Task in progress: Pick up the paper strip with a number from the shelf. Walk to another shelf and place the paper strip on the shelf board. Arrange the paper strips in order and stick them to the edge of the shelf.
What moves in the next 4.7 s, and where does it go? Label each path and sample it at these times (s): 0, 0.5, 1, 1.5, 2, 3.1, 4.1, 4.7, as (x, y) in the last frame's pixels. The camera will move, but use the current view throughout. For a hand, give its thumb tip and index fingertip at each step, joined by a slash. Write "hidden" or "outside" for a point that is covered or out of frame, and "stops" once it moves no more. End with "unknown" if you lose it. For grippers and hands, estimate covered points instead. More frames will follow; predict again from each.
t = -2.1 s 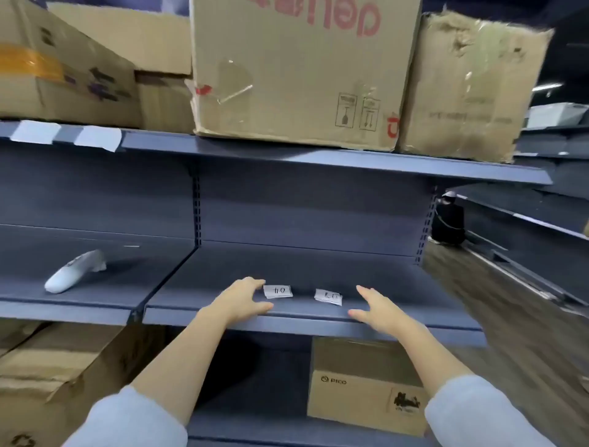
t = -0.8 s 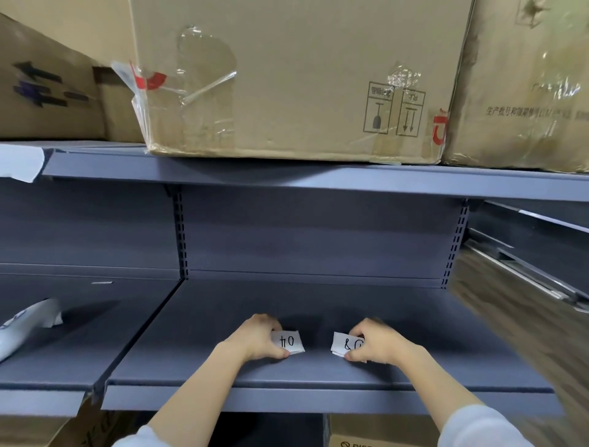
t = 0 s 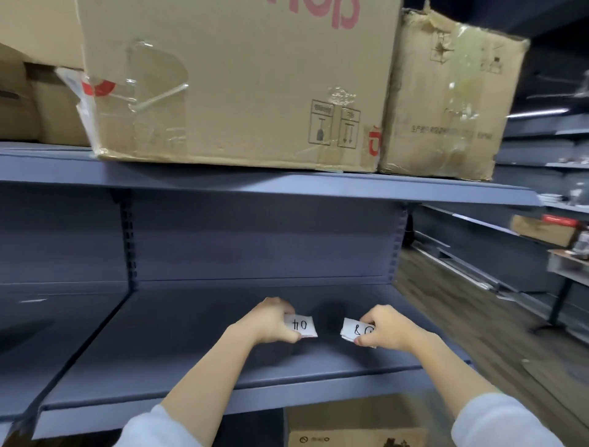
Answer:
paper strip marked 04: (300, 325) (567, 433) hidden hidden hidden hidden hidden hidden
paper strip marked 08: (358, 331) outside hidden hidden hidden hidden hidden hidden
left hand: (296, 335)/(291, 331) (557, 444)/(528, 425) unknown
right hand: (359, 341)/(373, 342) outside unknown

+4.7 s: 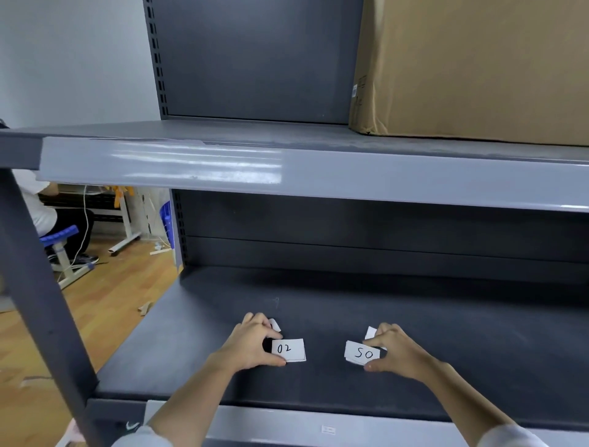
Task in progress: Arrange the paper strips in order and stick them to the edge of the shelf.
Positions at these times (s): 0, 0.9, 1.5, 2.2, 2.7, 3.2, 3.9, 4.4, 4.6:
paper strip marked 02: (288, 349) (261, 336) (249, 339) (268, 365) (303, 384) (325, 157) (350, 149) (343, 147) (343, 147)
paper strip marked 05: (363, 353) (340, 329) (350, 328) stops
paper strip marked 01: hidden (289, 352) (288, 352) (353, 396) outside (577, 187) (457, 108) (361, 69) (327, 71)
left hand: (286, 360)/(286, 330) (261, 340)/(260, 319) (249, 344)/(246, 324) (266, 382)/(265, 353) outside/(286, 403) (323, 161)/(324, 129) (351, 141)/(341, 140) (348, 77)/(352, 98) (309, 79)/(314, 88)
right hand: (361, 364)/(362, 353) (321, 341)/(318, 314) (292, 360)/(288, 333) (362, 405)/(380, 413) outside outside (467, 117)/(467, 116) (361, 90)/(372, 73) (346, 89)/(358, 69)

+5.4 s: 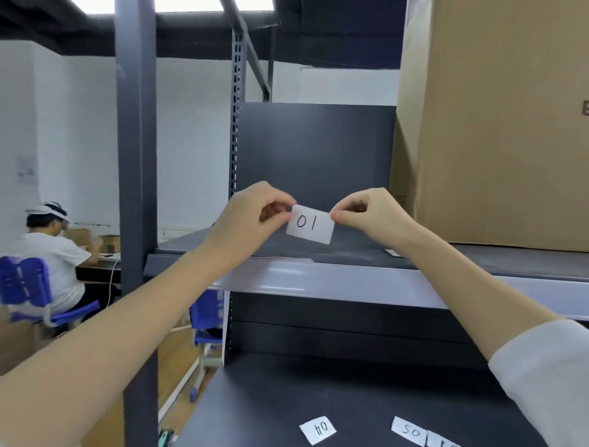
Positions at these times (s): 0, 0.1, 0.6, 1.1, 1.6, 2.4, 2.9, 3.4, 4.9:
paper strip marked 02: (393, 253) (393, 253) (393, 253) (393, 253) (393, 253) (393, 253) (393, 253) (393, 254) (503, 287)
paper strip marked 01: (310, 224) (312, 228) (307, 242) (301, 262) (297, 274) (310, 274) (319, 273) stops
left hand: (291, 211)/(296, 207) (281, 243)/(282, 242) (273, 269)/(275, 264) (264, 258)/(276, 257) (257, 255)/(270, 255) (338, 254)/(345, 254) (451, 303)/(442, 278) (454, 304)/(447, 283) (486, 273)/(503, 283)
right hand: (330, 212)/(325, 216) (331, 215)/(326, 221) (326, 227)/(323, 234) (320, 243)/(318, 251) (319, 259)/(319, 268) (459, 243)/(458, 252) (435, 240)/(427, 247) (412, 252)/(415, 257) (536, 268)/(552, 279)

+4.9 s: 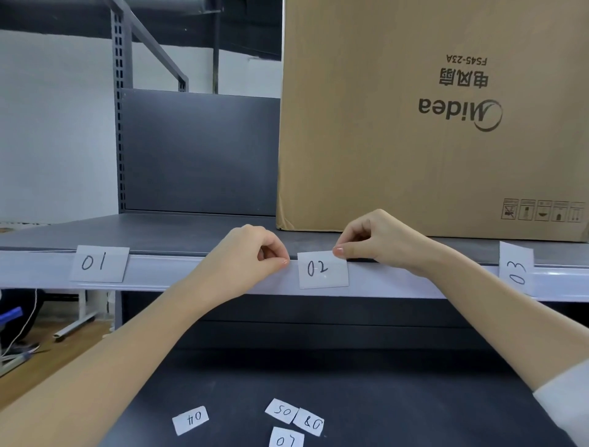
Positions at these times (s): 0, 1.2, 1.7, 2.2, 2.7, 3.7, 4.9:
paper strip marked 02: (323, 269) (367, 269) stops
paper strip marked 03: (516, 269) (516, 269) (510, 268) (579, 274) outside outside outside
left hand: (286, 256)/(289, 265) (464, 262)/(468, 266) (503, 264)/(505, 257) (519, 264)/(521, 257) (522, 270)/(553, 272) (521, 272)/(551, 275) (254, 445)/(268, 445)
right hand: (330, 251)/(337, 260) (480, 250)/(478, 256) (507, 238)/(485, 231) (570, 254)/(572, 262) (586, 261)/outside outside (452, 437)/outside

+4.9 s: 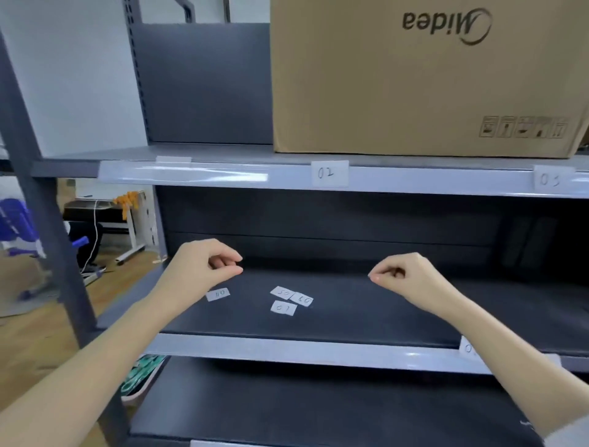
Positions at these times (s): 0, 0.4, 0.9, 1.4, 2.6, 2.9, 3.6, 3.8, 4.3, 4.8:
paper strip marked 04: (218, 294) (218, 294) (218, 294) (216, 291) (214, 288) (206, 290) (195, 291) (192, 291) (199, 299) (186, 309)
paper strip marked 05: (282, 292) (282, 292) (282, 292) (282, 292) (282, 292) (282, 291) (248, 287) (237, 294) (240, 313) (235, 317)
left hand: (241, 268)/(246, 263) (225, 286)/(227, 282) (204, 288)/(207, 284) (196, 311)/(196, 315) (208, 298)/(210, 301) (199, 299)/(200, 303) (190, 300)/(189, 304) (188, 300)/(188, 304) (195, 307)/(197, 311) (180, 316)/(177, 322)
right hand: (372, 277)/(369, 285) (325, 287)/(320, 292) (293, 280)/(289, 281) (227, 289)/(225, 278) (284, 285)/(289, 277) (289, 290)/(291, 293) (258, 289)/(257, 289) (243, 303)/(245, 296) (249, 314)/(255, 324) (234, 306)/(237, 301)

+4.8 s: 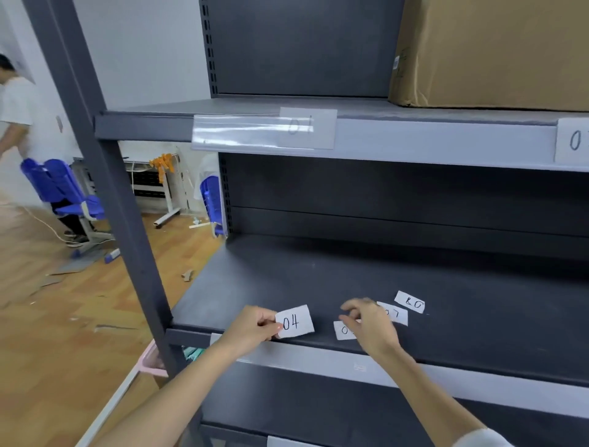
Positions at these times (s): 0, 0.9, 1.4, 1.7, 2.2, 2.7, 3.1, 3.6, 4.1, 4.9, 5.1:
paper strip marked 04: (294, 322) (272, 322) (284, 335) (283, 348) (288, 354) (288, 354) (297, 353) stops
paper strip marked 05: (347, 330) (343, 328) (343, 328) (343, 328) (343, 328) (343, 328) (343, 328) (365, 324) (492, 343) (527, 367) (530, 368)
left hand: (278, 324)/(280, 336) (234, 361)/(246, 342) (243, 359)/(241, 358) (243, 339)/(244, 348) (243, 333)/(245, 342) (239, 348)/(244, 351) (297, 365)/(295, 365) (337, 376)/(335, 406) (428, 404)/(434, 361) (407, 414)/(427, 405) (416, 417)/(436, 405)
right hand: (341, 314)/(340, 305) (298, 314)/(292, 321) (309, 326)/(304, 332) (309, 337)/(302, 345) (314, 334)/(312, 340) (314, 337)/(318, 341) (364, 324)/(363, 304) (365, 321)/(356, 308) (471, 339)/(463, 340) (490, 352)/(494, 358) (492, 353)/(497, 360)

